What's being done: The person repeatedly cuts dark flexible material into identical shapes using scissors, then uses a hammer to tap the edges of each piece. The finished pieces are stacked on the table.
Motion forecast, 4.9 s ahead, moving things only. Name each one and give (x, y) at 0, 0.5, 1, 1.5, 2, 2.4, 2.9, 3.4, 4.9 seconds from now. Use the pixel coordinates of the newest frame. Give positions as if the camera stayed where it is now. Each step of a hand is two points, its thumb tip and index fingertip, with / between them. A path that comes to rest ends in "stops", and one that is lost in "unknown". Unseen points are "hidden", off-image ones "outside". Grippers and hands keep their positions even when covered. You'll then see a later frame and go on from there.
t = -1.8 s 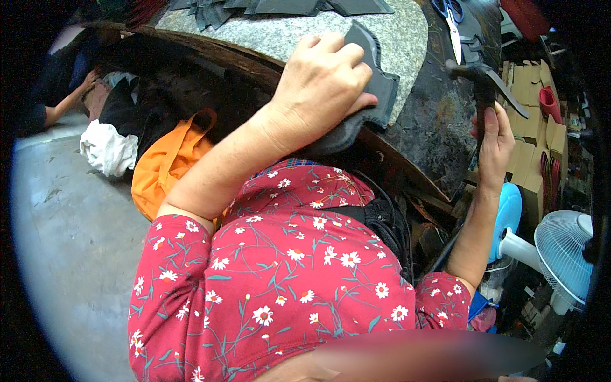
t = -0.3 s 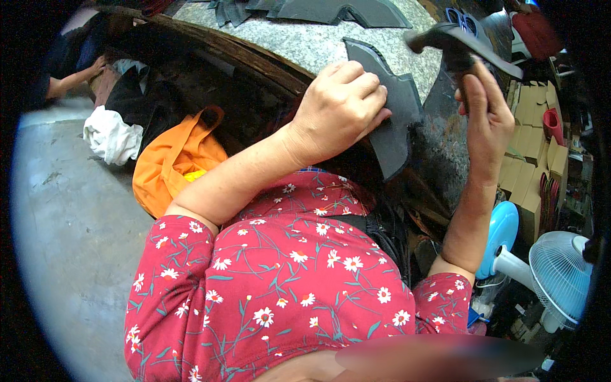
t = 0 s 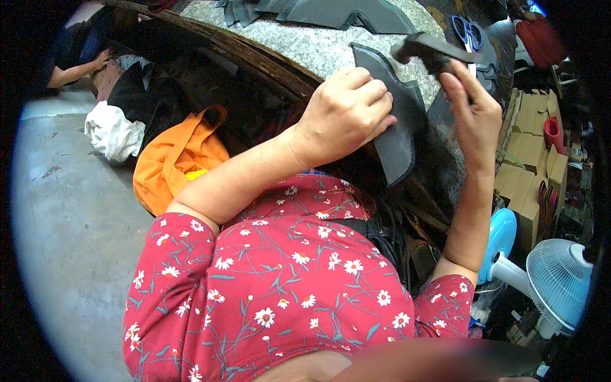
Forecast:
cobbler's hammer: (437, 55) (448, 38) (389, 39) (521, 88) (425, 108) (423, 106) (460, 97) (482, 87) (457, 63)
dark wing-shaped leather piece: (401, 110) (404, 108) (403, 116) (442, 130) (402, 61) (404, 62) (403, 65) (402, 82) (386, 97)
left hand: (384, 121)/(389, 100) (388, 124)/(385, 110) (382, 125)/(390, 103) (399, 112)/(415, 107) (389, 40)/(381, 35) (390, 42)/(382, 36) (397, 45)/(383, 38) (394, 54)/(384, 46) (385, 66)/(377, 57)
right hand: (443, 76)/(447, 62) (446, 59)/(448, 42) (397, 56)/(403, 38) (527, 112)/(525, 96) (442, 119)/(447, 108) (422, 120)/(429, 110) (466, 115)/(472, 106) (478, 109)/(481, 96) (463, 79)/(465, 70)

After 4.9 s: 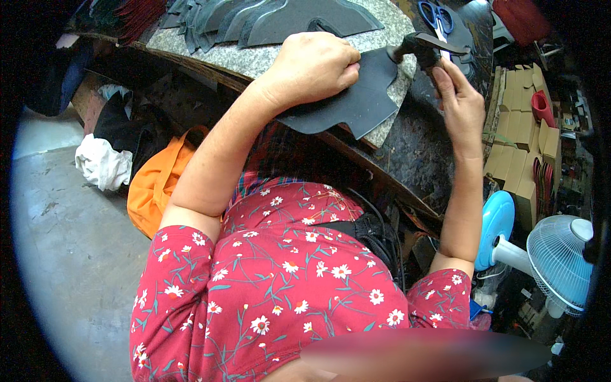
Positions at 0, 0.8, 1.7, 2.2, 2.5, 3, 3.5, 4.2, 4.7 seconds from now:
cobbler's hammer: (427, 52) hidden hidden hidden hidden hidden hidden (434, 131) (434, 131)
dark wing-shaped leather piece: (358, 97) (381, 114) (365, 140) (368, 144) (366, 139) (361, 139) (399, 116) (470, 92) (438, 37)
left hand: (352, 67)/(344, 59) (366, 90)/(370, 95) (333, 80)/(318, 49) (348, 138)/(345, 127) (350, 155)/(360, 142) (349, 150)/(361, 139) (359, 117)/(344, 119) (393, 116)/(404, 54) (359, 75)/(358, 42)
right hand: (435, 67)/(437, 58) (464, 128)/(443, 109) (402, 108)/(392, 111) (401, 124)/(388, 116) (399, 113)/(384, 112) (390, 117)/(378, 116) (433, 123)/(432, 117) (436, 78)/(448, 57) (519, 92)/(508, 63)

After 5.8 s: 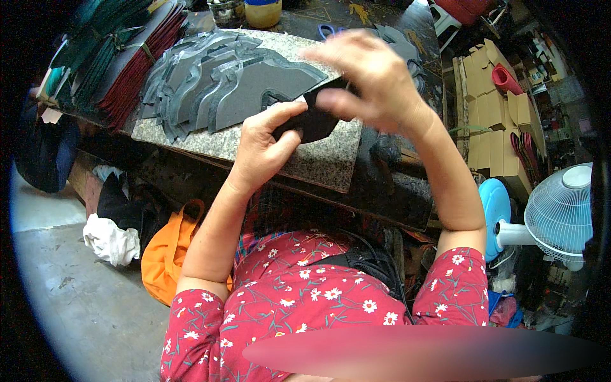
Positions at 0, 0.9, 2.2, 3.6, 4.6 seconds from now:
dark wing-shaped leather piece: (317, 113) (384, 50) (390, 80) stops
dark wing-shaped leather piece: (263, 84) (263, 84) (263, 84) (356, 71) (295, 197)
left hand: (292, 128)/(300, 104) (294, 113)/(297, 101) (297, 115)/(295, 98) (277, 87)/(264, 65) (316, 143)/(318, 124)
right hand: (323, 94)/(313, 61) (385, 54)/(397, 50) (327, 74)/(314, 44) (361, 74)/(352, 70) (365, 76)/(336, 80)

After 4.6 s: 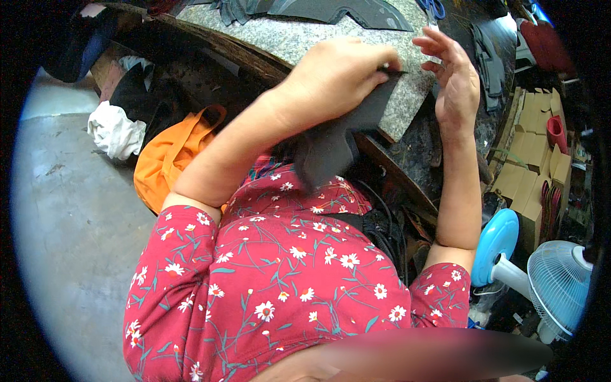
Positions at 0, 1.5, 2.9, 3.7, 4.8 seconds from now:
blue-handled scissors: (432, 11) (432, 11) (506, 94) (462, 114) (444, 117)
dark wing-shaped leather piece: (346, 124) (352, 112) (350, 109) (357, 111) (355, 114)
left hand: (389, 78)/(399, 62) (370, 95)/(371, 61) (377, 75)/(372, 53) (379, 88)/(380, 67) (366, 85)/(370, 68)
right hand: (458, 44)/(424, 34) (420, 88)/(410, 76) (494, 100)/(489, 98) (416, 85)/(426, 82) (405, 89)/(411, 86)

